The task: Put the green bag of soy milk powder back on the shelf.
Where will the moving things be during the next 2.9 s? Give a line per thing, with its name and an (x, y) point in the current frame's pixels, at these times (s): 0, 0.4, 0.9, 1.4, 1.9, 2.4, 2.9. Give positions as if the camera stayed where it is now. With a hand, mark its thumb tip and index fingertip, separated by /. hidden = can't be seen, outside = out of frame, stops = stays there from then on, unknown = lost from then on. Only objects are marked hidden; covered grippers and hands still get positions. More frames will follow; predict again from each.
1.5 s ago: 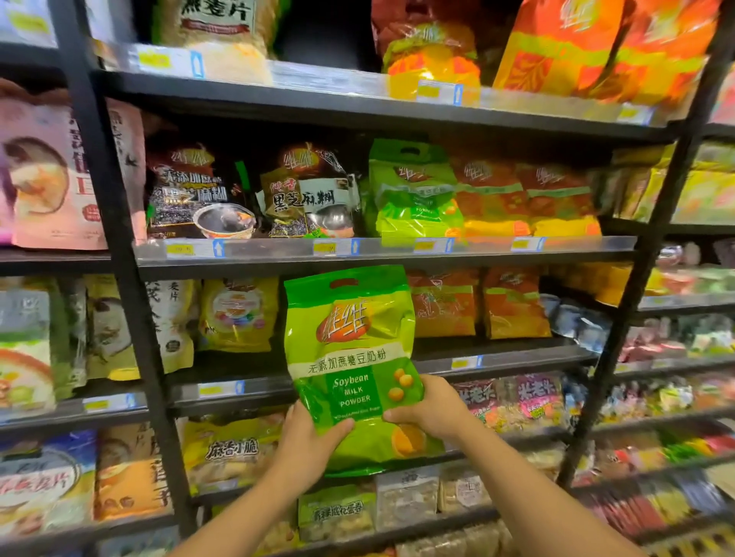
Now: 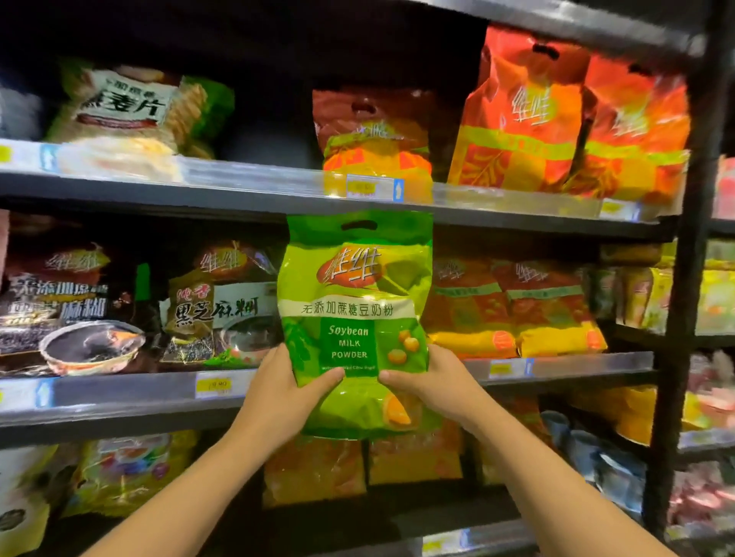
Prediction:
green bag of soy milk powder: (357, 324) (374, 294) (366, 283) (367, 286) (374, 301) stops
left hand: (340, 370)/(324, 343) (363, 325)/(347, 308) (356, 313)/(333, 296) (361, 319)/(312, 301) (374, 343)/(323, 332) (378, 343)/(340, 334) (330, 346)/(291, 316)
right hand: (382, 375)/(386, 354) (395, 335)/(398, 325) (382, 316)/(391, 304) (384, 319)/(393, 306) (396, 347)/(400, 337) (394, 347)/(402, 340) (396, 343)/(427, 315)

